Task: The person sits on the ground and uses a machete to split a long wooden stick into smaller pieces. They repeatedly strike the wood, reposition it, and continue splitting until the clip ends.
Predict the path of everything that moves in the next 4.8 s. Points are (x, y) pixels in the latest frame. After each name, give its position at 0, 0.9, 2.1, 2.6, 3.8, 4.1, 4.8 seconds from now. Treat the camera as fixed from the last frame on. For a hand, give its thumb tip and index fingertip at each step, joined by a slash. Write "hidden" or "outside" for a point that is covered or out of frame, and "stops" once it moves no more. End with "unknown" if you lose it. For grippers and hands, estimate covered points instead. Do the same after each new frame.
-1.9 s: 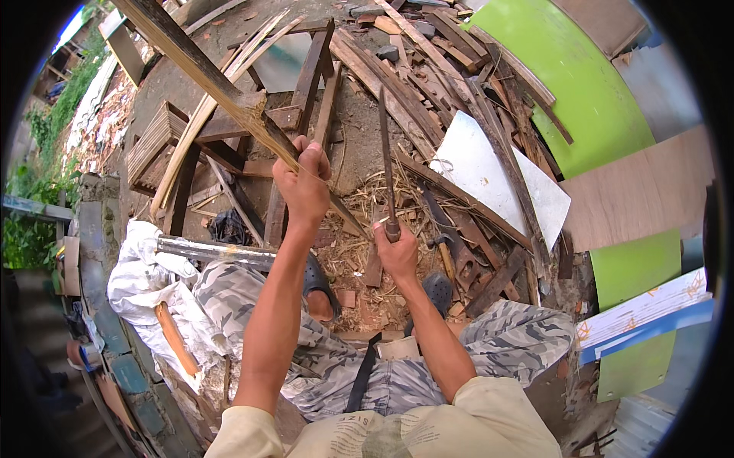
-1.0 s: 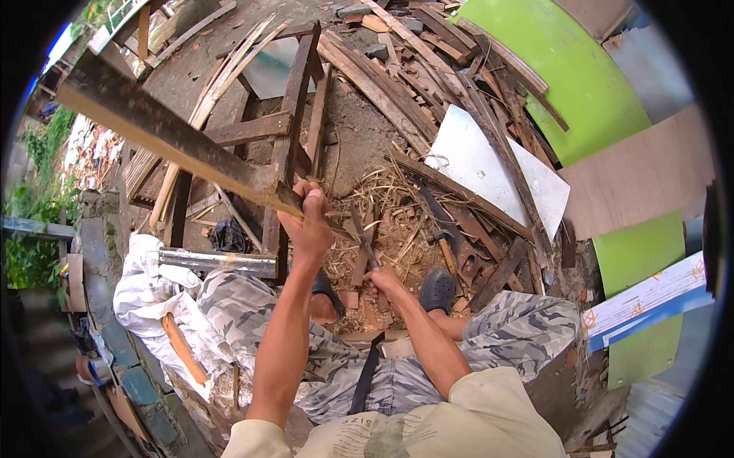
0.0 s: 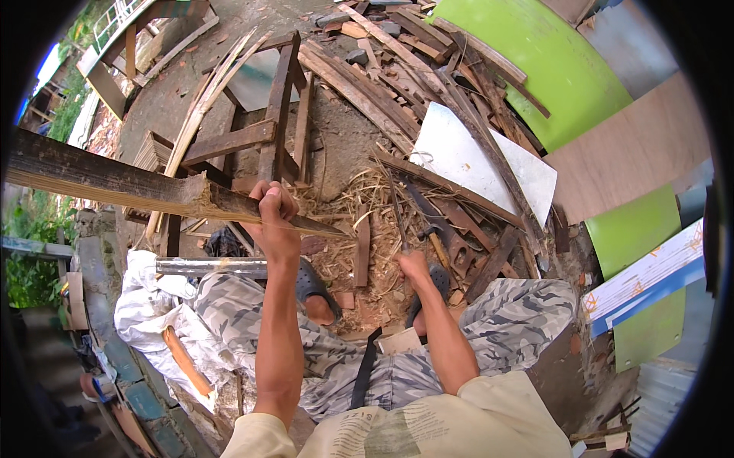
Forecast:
long wooden stick: (218, 200) (178, 236) (178, 231) (188, 208) (205, 201) (202, 202) (208, 194)
machete: (398, 215) (365, 238) (408, 235) (402, 217) (375, 192) (359, 252) (357, 250)
short flat brown wood plank: (362, 251) (354, 226) (345, 244) stops
left hand: (275, 187)/(270, 209) (165, 210)/(177, 233) (168, 209)/(182, 231) (218, 191)/(226, 213) (241, 186)/(248, 214) (244, 185)/(249, 214) (248, 183)/(257, 207)
right hand: (395, 257)/(400, 264) (349, 274)/(368, 271) (410, 267)/(419, 267) (407, 259)/(420, 263) (353, 246)/(360, 254) (363, 283)/(366, 286) (365, 282)/(369, 286)

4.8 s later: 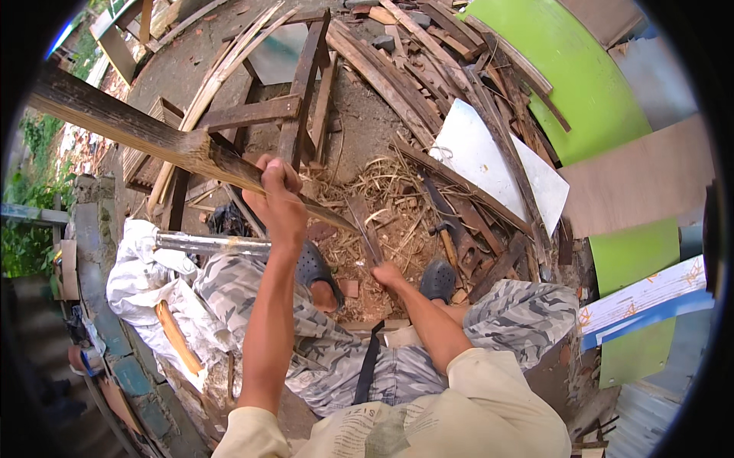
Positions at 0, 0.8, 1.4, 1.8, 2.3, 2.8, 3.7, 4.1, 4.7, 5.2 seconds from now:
long wooden stick: (229, 167) (236, 152) (235, 150) (232, 130) (223, 135) (255, 115) (262, 132) (261, 117) (238, 141) (232, 136)
machete: (367, 238) (366, 235) (368, 232) (383, 147) (365, 238) (379, 146) (370, 224) (373, 245) (370, 241) (365, 183)
left hand: (277, 159)/(284, 187) (288, 151)/(291, 180) (284, 149)/(278, 170) (274, 132)/(278, 154) (265, 132)/(269, 151) (293, 125)/(302, 146) (309, 139)/(313, 163) (294, 127)/(304, 152) (279, 141)/(277, 167) (259, 131)/(279, 160)
right hand: (371, 271)/(375, 276) (364, 266)/(377, 276) (365, 262)/(371, 271) (367, 213)/(372, 222) (371, 269)/(374, 274) (368, 214)/(374, 225) (371, 248)/(379, 256) (373, 260)/(380, 267) (372, 273)/(376, 279) (365, 231)/(372, 235)

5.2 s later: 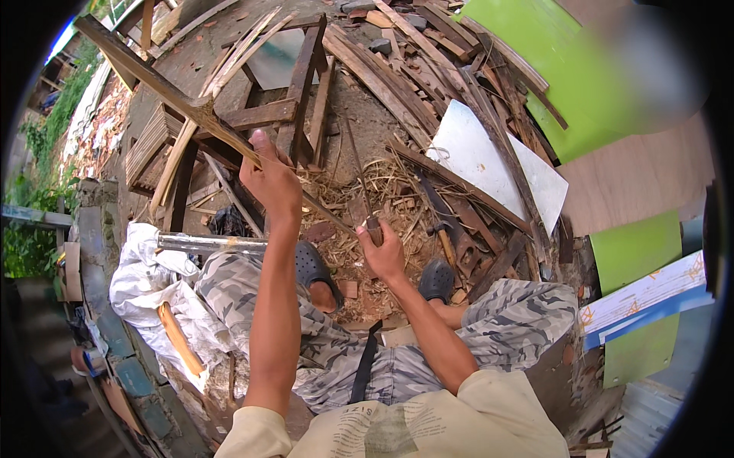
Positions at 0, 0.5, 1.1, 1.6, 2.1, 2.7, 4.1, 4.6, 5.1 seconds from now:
long wooden stick: (229, 137) (226, 135) (232, 124) (215, 142) (230, 142) (222, 153) (225, 137) (234, 123) (254, 114)
machete: (361, 183) (368, 246) (380, 193) (361, 173) (368, 240) (366, 254) (377, 270) stops
hammer with wooden handle: (445, 243) (445, 243) (445, 243) (445, 243) (445, 243) (445, 243) (447, 244) (436, 227) (387, 210)
left hand: (255, 132)/(275, 159) (242, 123)/(263, 145) (249, 116)/(266, 144) (233, 134)/(251, 157) (253, 133)/(270, 160) (261, 143)/(269, 173) (258, 130)/(263, 157) (271, 117)/(274, 148) (286, 116)/(289, 146)
right hand: (361, 230)/(369, 234) (377, 280)/(383, 284) (366, 245)/(371, 254) (366, 235)/(372, 242) (373, 272)/(377, 279) (374, 282)/(381, 289) (451, 261)/(461, 256) (441, 243)/(449, 237) (386, 236)/(392, 225)

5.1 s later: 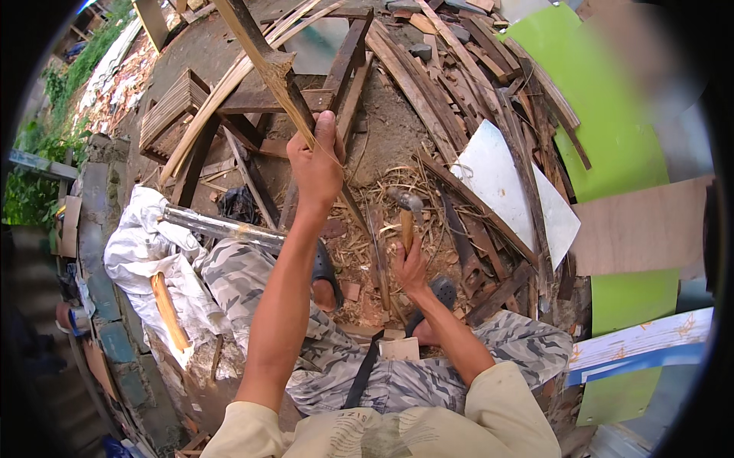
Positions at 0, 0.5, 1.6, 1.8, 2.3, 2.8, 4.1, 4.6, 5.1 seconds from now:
long wooden stick: (292, 103) (289, 109) (278, 125) (262, 132) (272, 127) (288, 117) (286, 115) (280, 118) (255, 131)
hammer with wooden handle: (407, 223) (409, 204) (407, 243) (393, 239) (391, 231) (396, 228) (388, 250) (388, 252) (386, 259)
left hand: (327, 112)/(325, 144) (322, 118)/(324, 149) (313, 131)/(312, 158) (302, 131)/(307, 159) (312, 127)/(317, 156) (328, 129)/(331, 156) (326, 126)/(326, 151) (318, 129)/(321, 156) (297, 132)/(298, 157)
right hand: (398, 246)/(406, 236) (397, 235)/(407, 221) (394, 257)/(404, 247) (394, 256)/(402, 252) (392, 256)/(399, 250) (399, 250)/(406, 250) (394, 268)/(402, 265) (390, 269)/(398, 269) (389, 277)/(399, 275)

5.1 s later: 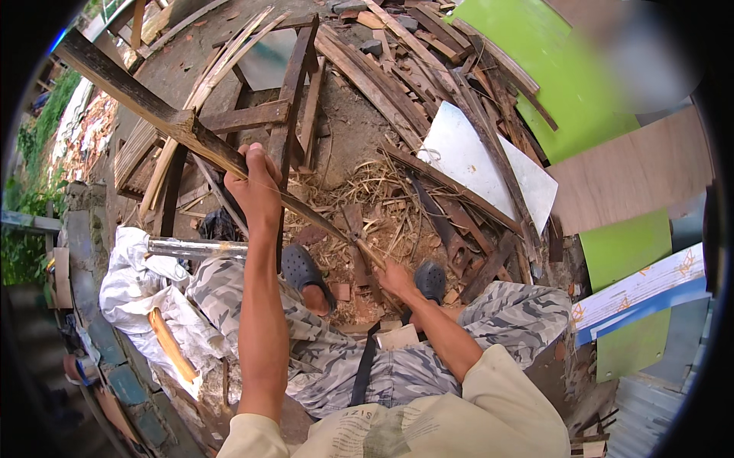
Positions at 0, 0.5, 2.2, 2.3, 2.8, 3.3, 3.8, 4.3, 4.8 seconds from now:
long wooden stick: (216, 149) (197, 163) (201, 211) (200, 209) (200, 210) (188, 206) (188, 211) (201, 209) (214, 210)
machete: (370, 278) (370, 278) (366, 259) (366, 258) (371, 258) (365, 256) (378, 234) (366, 237) (328, 230)
hammer with wooden handle: (368, 252) (417, 226) (438, 243) stops
left hand: (255, 143)/(259, 166) (233, 147)/(234, 168) (192, 181)/(203, 208) (192, 181)/(203, 207) (189, 189)/(200, 213) (194, 182)/(206, 205) (174, 180)/(191, 208) (205, 180)/(215, 198) (200, 180)/(215, 206)
right hand: (375, 270)/(386, 266) (415, 244)/(421, 246) (366, 282)/(371, 288) (362, 282)/(368, 288) (385, 289)/(390, 292) (374, 282)/(375, 278) (384, 273)/(385, 278) (369, 260)/(374, 256) (352, 265)/(356, 262)

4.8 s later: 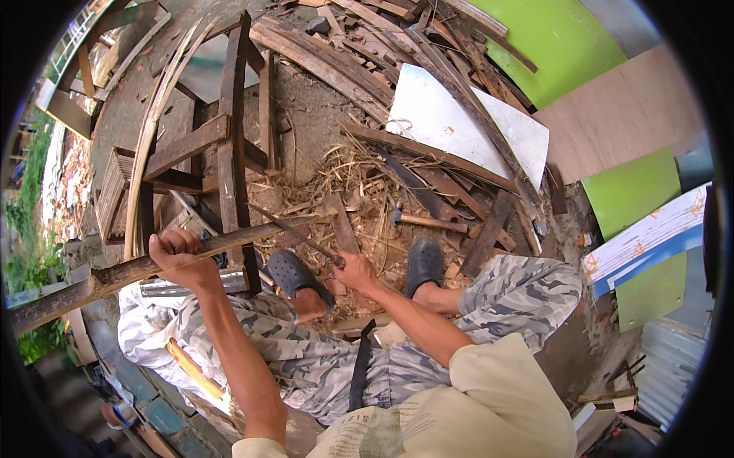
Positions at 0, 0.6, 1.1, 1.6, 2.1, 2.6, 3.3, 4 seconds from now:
long wooden stick: (172, 259) (166, 258) (165, 256) (167, 254) (164, 246) (163, 248) (170, 250) (167, 244)
machete: (300, 236) (319, 237) (348, 241) (293, 243) (304, 242) (299, 243) (299, 242) (299, 236)
left hand: (151, 235)/(171, 255) (148, 234)/(170, 257) (153, 230)/(173, 253) (141, 234)/(161, 255) (152, 221)/(170, 242) (170, 216)/(185, 236) (147, 228)/(167, 249) (157, 219)/(175, 240)
right hand: (337, 263)/(342, 258) (349, 276)/(353, 270) (364, 272)/(370, 272) (332, 282)/(336, 274) (339, 283)/(343, 276) (336, 285)/(342, 278) (337, 277)/(342, 272) (335, 270)/(339, 259)

